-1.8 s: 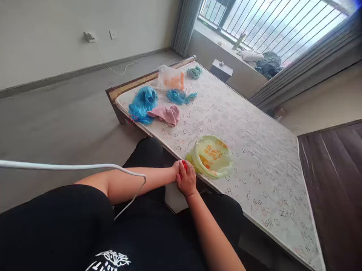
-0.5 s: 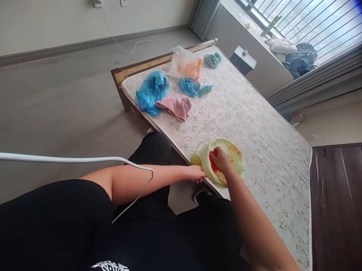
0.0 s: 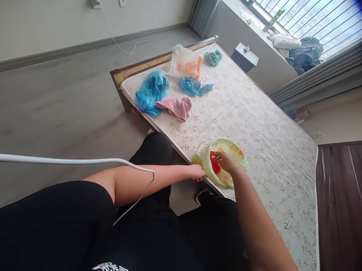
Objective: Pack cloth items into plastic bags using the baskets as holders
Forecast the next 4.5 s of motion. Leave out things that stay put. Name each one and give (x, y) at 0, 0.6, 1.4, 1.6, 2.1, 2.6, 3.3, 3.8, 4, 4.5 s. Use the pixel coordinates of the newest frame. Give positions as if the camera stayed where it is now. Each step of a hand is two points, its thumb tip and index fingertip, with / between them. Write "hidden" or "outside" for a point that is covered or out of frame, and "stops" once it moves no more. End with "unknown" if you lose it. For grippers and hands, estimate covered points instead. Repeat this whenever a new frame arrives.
left hand: (205, 176)/(205, 179) (201, 172)/(200, 173) (202, 168)/(201, 169) (202, 168)/(201, 169) (202, 168)/(201, 169) (203, 169)/(202, 168) (208, 168)/(208, 164) (210, 166)/(210, 165) (211, 167)/(211, 166) (219, 180)/(213, 177)
right hand: (214, 158)/(213, 158) (249, 193)/(248, 195) (241, 188)/(238, 188) (239, 188)/(237, 188) (236, 187)/(234, 187) (227, 187)/(225, 187) (227, 183)/(219, 182) (232, 184)/(228, 181) (228, 183)/(225, 180) (240, 189)/(239, 192)

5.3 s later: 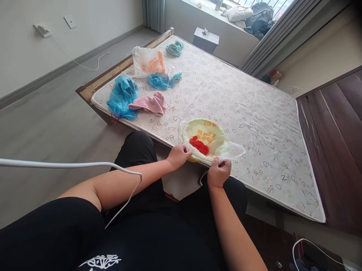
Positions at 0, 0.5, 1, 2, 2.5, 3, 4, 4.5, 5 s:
white plastic bag with orange print: (207, 141) (206, 139) (207, 138) (206, 141) (208, 144) (211, 148) (208, 138) stops
left hand: (193, 150)/(186, 154) (189, 143)/(185, 143) (190, 142)/(186, 139) unknown
right hand: (218, 157)/(220, 165) (219, 156)/(217, 154) (237, 147)/(240, 150) (218, 134)/(216, 133) (226, 124)/(223, 118) (215, 128)/(215, 126) (239, 146)/(245, 136) (243, 151)/(233, 154) (264, 151)/(258, 153)

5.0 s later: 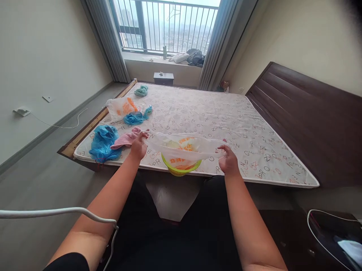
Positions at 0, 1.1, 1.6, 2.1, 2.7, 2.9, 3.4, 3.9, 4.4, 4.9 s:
red cloth: hidden (182, 163) (182, 165) (188, 162) (182, 158) (183, 158) (181, 164) (185, 165) (181, 171) (180, 164)
white plastic bag with orange print: (182, 151) (183, 166) (183, 167) (189, 160) (184, 154) (185, 158) (184, 157) (184, 163) (183, 164) (181, 161)
right hand: (224, 146)/(222, 149) (183, 147)/(179, 142) (183, 148)/(182, 147) unknown

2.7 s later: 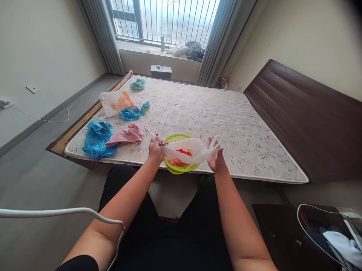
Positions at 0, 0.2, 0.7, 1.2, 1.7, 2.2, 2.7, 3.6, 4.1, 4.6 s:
red cloth: (182, 156) (183, 156) (180, 162) (184, 163) (181, 169) (180, 162) (181, 161) (182, 158) (178, 159) (178, 161)
white plastic bag with orange print: (184, 152) (185, 156) (184, 155) (184, 161) (182, 162) (181, 159) (181, 160) (181, 157) (177, 158) (179, 160)
left hand: (159, 134)/(158, 134) (162, 137)/(162, 136) (162, 140)/(161, 138) (184, 153)/(180, 140) (179, 149)/(181, 145) (180, 148)/(182, 145) (180, 149)/(184, 148) (183, 149)/(183, 150) (180, 147)/(179, 148) (178, 155)/(181, 156)
right hand: (220, 146)/(211, 135) (195, 152)/(196, 144) (217, 139)/(213, 145) (181, 149)/(182, 143) (188, 150)/(188, 147) (182, 148)/(181, 148) (182, 146)/(181, 146) (186, 148)/(187, 149) (181, 152)/(177, 151) (181, 150)/(177, 150)

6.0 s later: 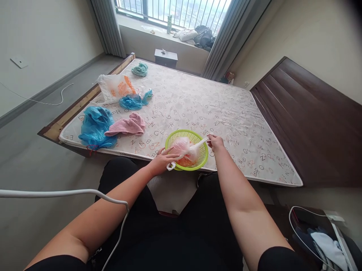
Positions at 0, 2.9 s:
red cloth: (182, 153) (146, 135)
white plastic bag with orange print: (184, 151) (148, 134)
pink cloth: (128, 126) (120, 105)
left hand: (169, 162)/(178, 162) (115, 105)/(111, 104)
right hand: (208, 134)/(209, 135) (221, 175)/(220, 170)

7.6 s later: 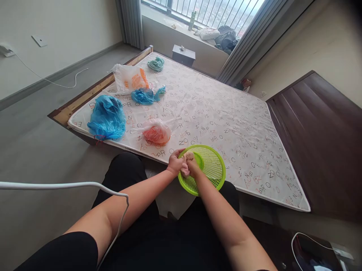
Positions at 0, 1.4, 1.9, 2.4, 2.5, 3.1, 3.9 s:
red cloth: (156, 135) (156, 135) (156, 135) (156, 135) (156, 135) (160, 140) (155, 167)
white plastic bag with orange print: (157, 132) (157, 132) (157, 132) (157, 132) (157, 132) (163, 137) (158, 164)
lime green plastic basket: (203, 170) (200, 166) (207, 160) stops
pink cloth: (186, 166) hidden (133, 114) (137, 125) (136, 129) stops
left hand: (184, 158)/(185, 149) (192, 154)/(187, 137) (128, 116)/(123, 113) (135, 122)/(127, 112) (142, 122)/(137, 110) (156, 131)/(157, 130) (151, 148)/(150, 149)

